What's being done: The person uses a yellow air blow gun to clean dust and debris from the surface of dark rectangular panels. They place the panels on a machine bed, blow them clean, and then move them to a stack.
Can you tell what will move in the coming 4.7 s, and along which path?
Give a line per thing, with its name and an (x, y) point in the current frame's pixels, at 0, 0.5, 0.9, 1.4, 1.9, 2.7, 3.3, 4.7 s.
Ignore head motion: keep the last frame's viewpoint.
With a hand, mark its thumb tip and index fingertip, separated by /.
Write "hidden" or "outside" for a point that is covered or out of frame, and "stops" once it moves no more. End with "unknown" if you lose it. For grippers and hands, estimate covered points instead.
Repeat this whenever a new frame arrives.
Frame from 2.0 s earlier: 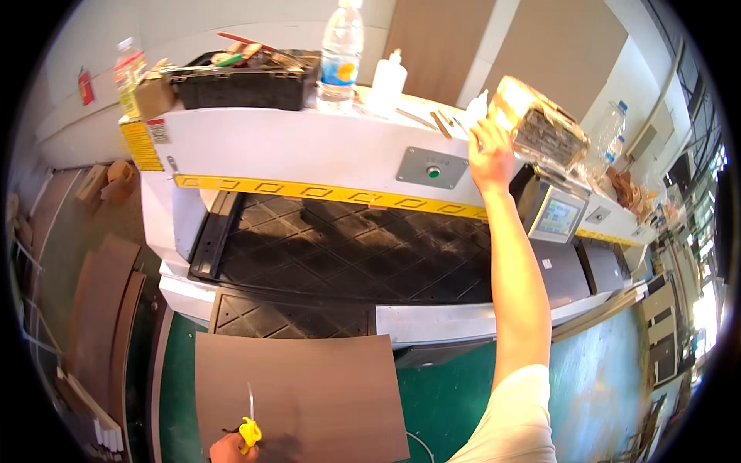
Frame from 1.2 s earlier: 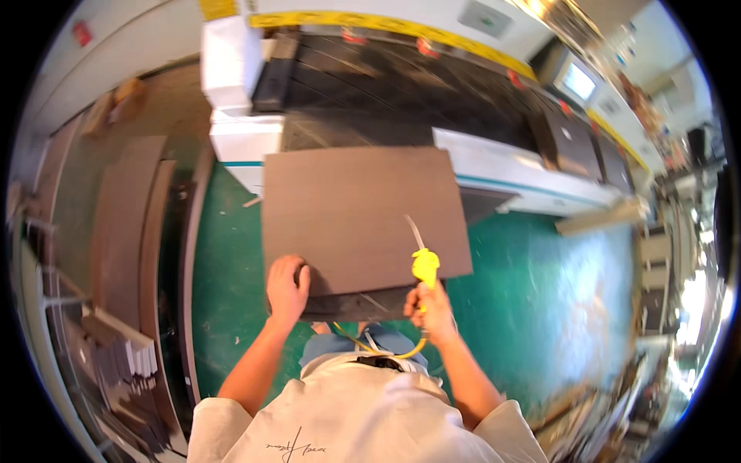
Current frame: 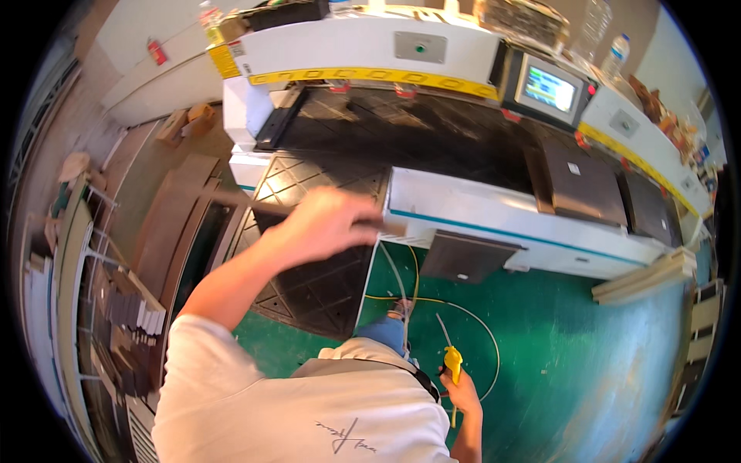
yellow air blow gun: (453, 361) (498, 351) (500, 247) (405, 150) (309, 171) (467, 226) (414, 161) (437, 172)
dark brown rectangular panel: (278, 211) (347, 176) (345, 191) (344, 183) (345, 170) (370, 151) (376, 126) (383, 120)
left hand: (373, 242)/(375, 215) (387, 124)/(374, 117) (375, 151)/(370, 142) (350, 243)/(328, 216) (364, 235)/(344, 208) (375, 209)/(353, 179) (382, 173)/(363, 147) (385, 160)/(366, 136)
right hand: (443, 379)/(443, 373) (489, 356)/(490, 355) (502, 258)/(486, 252) (407, 152)/(406, 164) (314, 169)/(320, 181) (472, 233)/(466, 241) (413, 174)/(408, 175) (435, 183)/(429, 186)

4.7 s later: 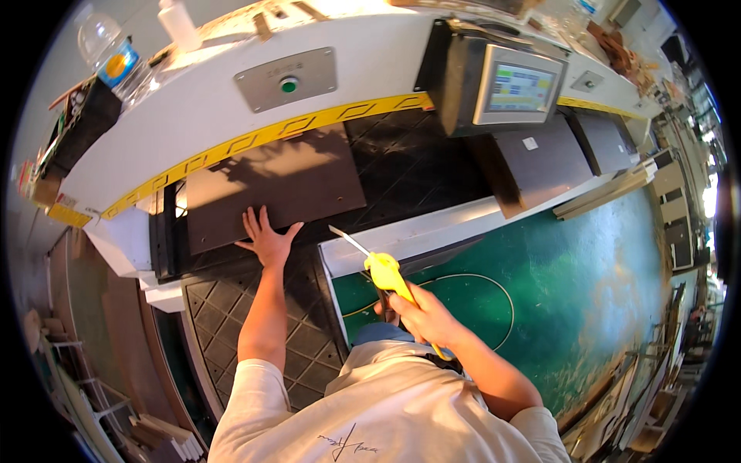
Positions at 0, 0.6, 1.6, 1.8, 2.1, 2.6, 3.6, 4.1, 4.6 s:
yellow air blow gun: (386, 273) (485, 345) (564, 322) (578, 313) (572, 282) (483, 314) (486, 330) (474, 343) (488, 330)
left hand: (300, 226)/(263, 207) (307, 229)/(282, 214) (312, 245)/(299, 221) (314, 243)/(300, 221) unknown
right hand: (392, 298)/(383, 293) (485, 368)/(474, 360) (552, 331)/(548, 321) (568, 319)/(563, 311) (557, 286)/(553, 286) (475, 329)/(461, 321) (497, 344)/(467, 348) (487, 354)/(465, 354) (500, 340)/(474, 342)

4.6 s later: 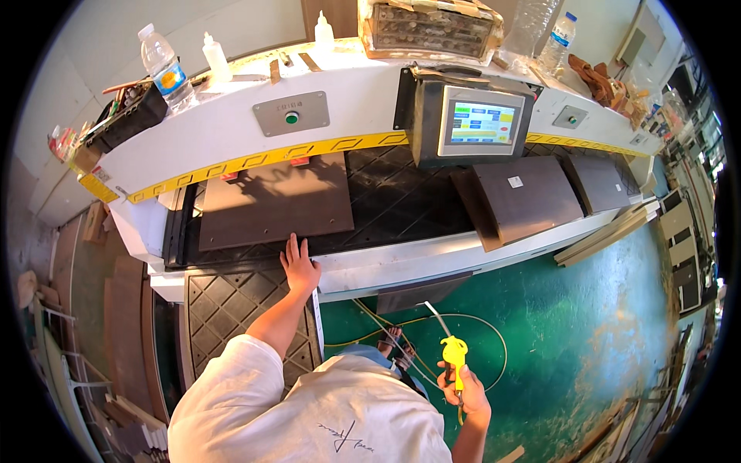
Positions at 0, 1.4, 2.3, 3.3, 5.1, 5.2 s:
yellow air blow gun: (455, 353) (450, 365) (442, 367) (478, 346) (362, 201) (365, 194)
dark brown rectangular panel: (277, 201) (277, 201) (277, 201) (277, 201) (326, 261) (327, 261)
right hand: (466, 363)/(441, 365) (460, 373)/(437, 381) (455, 371)/(433, 380) (486, 354)/(458, 357) (362, 214)/(362, 214) (363, 208)/(363, 208)

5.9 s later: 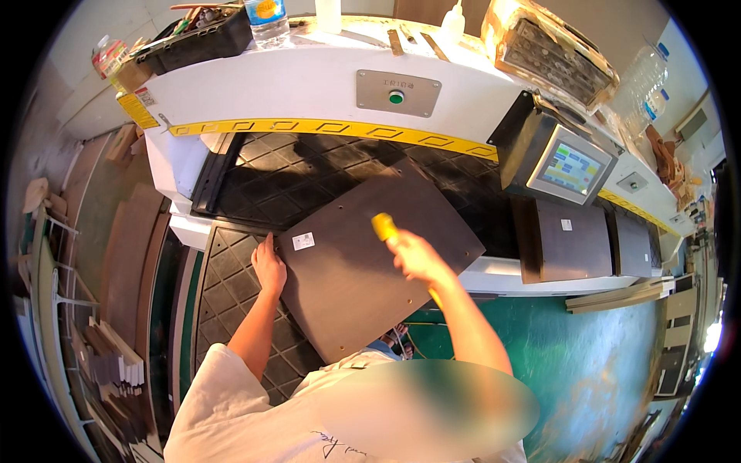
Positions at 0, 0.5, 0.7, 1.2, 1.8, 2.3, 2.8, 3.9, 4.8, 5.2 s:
yellow air blow gun: (384, 228) (343, 270) (405, 218) (356, 266) (391, 268) (432, 277) (412, 282) (415, 178) (409, 295) (451, 325)
dark brown rectangular panel: (373, 255) (371, 254) (372, 255) (372, 255) (353, 247) (341, 221) (327, 193) (324, 175) stops
left hand: (272, 255)/(268, 234) (270, 255)/(269, 239) (271, 252)/(270, 235) (271, 252)/(269, 236) (263, 261)/(252, 246) (329, 302)/(310, 272) (335, 252)/(310, 216) (340, 222)/(315, 192) (339, 223)/(314, 192) (337, 219)/(316, 199)
right hand: (387, 240)/(385, 238) (356, 275)/(351, 270) (404, 230)/(402, 229) (366, 284)/(363, 275) (371, 302)/(376, 283) (413, 308)/(411, 287) (400, 310)/(402, 294) (386, 218)/(391, 189) (404, 322)/(400, 315) (434, 349)/(434, 340)

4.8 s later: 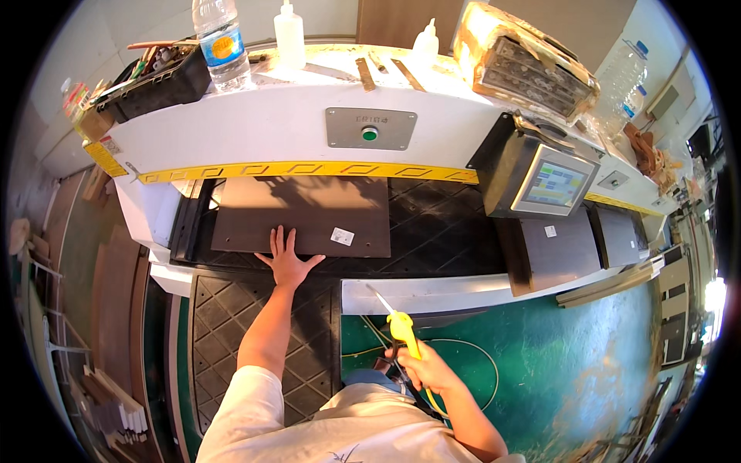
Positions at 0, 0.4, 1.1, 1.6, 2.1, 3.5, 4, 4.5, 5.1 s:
yellow air blow gun: (402, 328) (447, 350) (441, 375) (437, 370) (429, 377) (451, 400) (452, 407) (450, 409) (493, 394)
left hand: (321, 259)/(291, 230) (318, 256)/(294, 236) (344, 288)/(339, 280) (456, 344)/(456, 330) unknown
right hand: (400, 355)/(395, 348) (433, 375)/(432, 366) (436, 395)/(431, 387) (428, 389)/(425, 382) (423, 397)/(420, 386) (462, 407)/(442, 414) (466, 415)/(448, 425) (464, 416)/(446, 425) (501, 406)/(476, 414)

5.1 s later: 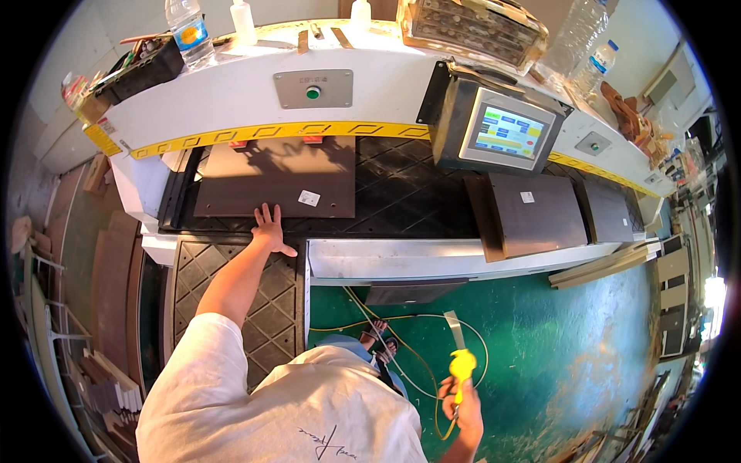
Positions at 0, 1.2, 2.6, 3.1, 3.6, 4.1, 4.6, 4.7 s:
yellow air blow gun: (462, 366) (462, 359) (437, 385) (423, 389) (420, 394) (409, 327) (383, 220) (356, 225)
dark brown rectangular panel: (277, 176) (277, 176) (277, 176) (277, 176) (284, 178) (296, 219) (295, 261) (296, 262)
right hand: (470, 379)/(444, 386) (466, 373)/(438, 373) (452, 392)/(425, 396) (435, 398)/(412, 401) (434, 399)/(410, 403) (417, 338)/(397, 346) (381, 227)/(379, 248) (358, 232)/(359, 253)

